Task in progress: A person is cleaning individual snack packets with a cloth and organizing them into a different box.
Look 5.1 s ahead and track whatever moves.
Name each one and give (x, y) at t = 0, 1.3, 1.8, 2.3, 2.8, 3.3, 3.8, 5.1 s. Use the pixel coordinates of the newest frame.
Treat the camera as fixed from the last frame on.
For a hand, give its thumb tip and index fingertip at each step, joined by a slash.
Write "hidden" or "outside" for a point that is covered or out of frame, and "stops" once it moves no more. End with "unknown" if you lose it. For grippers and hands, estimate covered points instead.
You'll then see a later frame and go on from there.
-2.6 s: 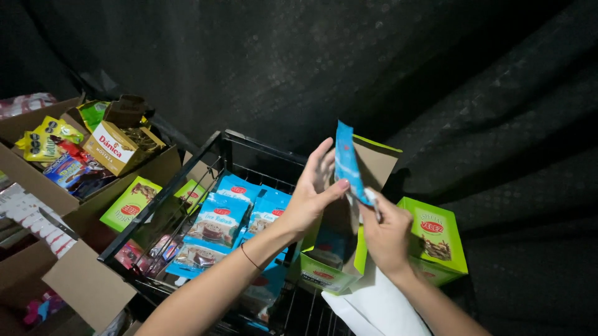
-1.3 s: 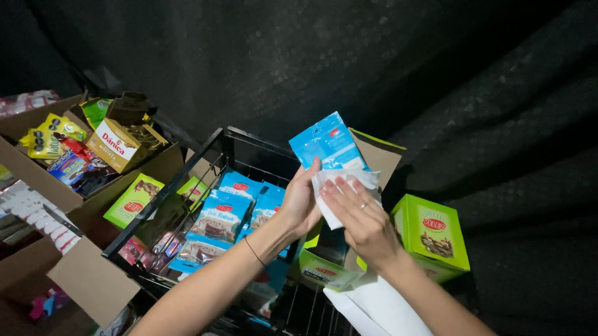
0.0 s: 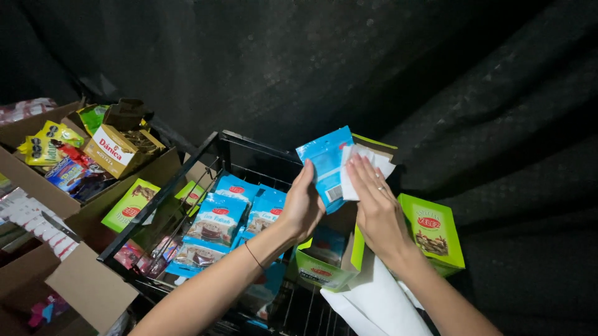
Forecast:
blue snack packet: (330, 168) (340, 188) (352, 182) (358, 195) (359, 225) (339, 245) (327, 251) (327, 251)
blue snack packet: (217, 220) (217, 220) (217, 220) (217, 220) (217, 220) (217, 220) (217, 220) (345, 178)
white wiping cloth: (364, 171) (373, 169) (373, 175) (397, 206) (396, 235) (351, 241) (366, 215) (374, 204)
left hand: (310, 159)/(331, 151) (334, 172)/(349, 163) (352, 187)/(353, 152) (344, 175)/(340, 161) (332, 169)/(328, 152) (321, 166)/(320, 151) (318, 169)/(316, 156) (360, 182)/(334, 128)
right hand: (364, 193)/(345, 165) (369, 191)/(353, 161) (321, 219)/(356, 166) (362, 189)/(369, 181) (371, 200)/(368, 188) (334, 225)/(332, 216) (350, 199)/(360, 174) (365, 186)/(355, 196)

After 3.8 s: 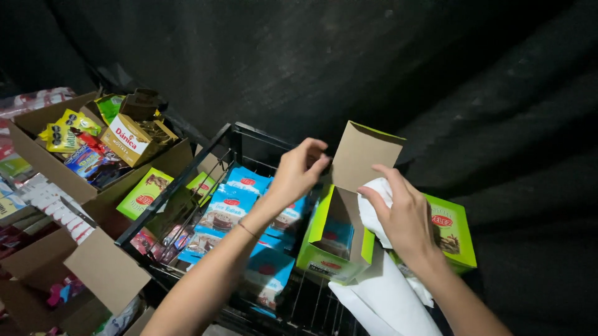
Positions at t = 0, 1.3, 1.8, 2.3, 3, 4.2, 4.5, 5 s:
blue snack packet: (227, 210) (357, 168) (356, 164) (335, 149) (335, 150) (347, 156) (346, 164) (357, 165)
white wiping cloth: (376, 207) (385, 197) (390, 190) (372, 184) (379, 182) (360, 179) (373, 171) (359, 183)
left hand: (329, 160)/(327, 148) (372, 173)/(347, 119) (365, 159)/(369, 166) (335, 145)/(354, 154) (330, 146)/(347, 154) (319, 146)/(369, 161) (322, 143)/(366, 158) (329, 151)/(365, 164)
right hand: (360, 191)/(371, 166) (376, 179)/(366, 188) (366, 177)/(375, 168) (365, 194)/(350, 179) (375, 190)/(353, 180) (359, 195)/(334, 172) (373, 190)/(350, 163) (350, 203)/(332, 179)

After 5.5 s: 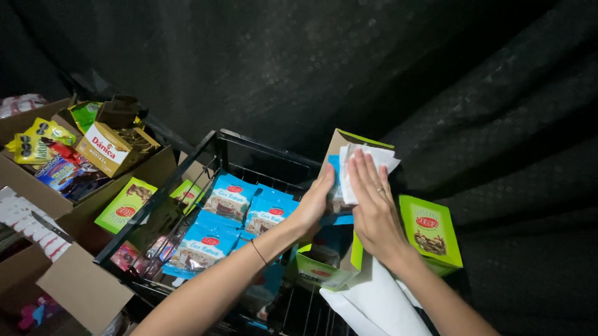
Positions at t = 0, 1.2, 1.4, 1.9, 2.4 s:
blue snack packet: (340, 189) (348, 181) (351, 182) (352, 180) (331, 158)
white wiping cloth: (367, 170) (375, 202) (381, 200) (394, 187) (352, 194)
left hand: (346, 157)/(347, 159) (357, 189)/(334, 138) (356, 183)/(332, 136) (346, 163)/(349, 173) (319, 147)/(335, 157)
right hand: (362, 198)/(348, 161) (354, 203)/(355, 192) (355, 195)/(361, 187) (365, 174)/(382, 173) (334, 207)/(323, 199)

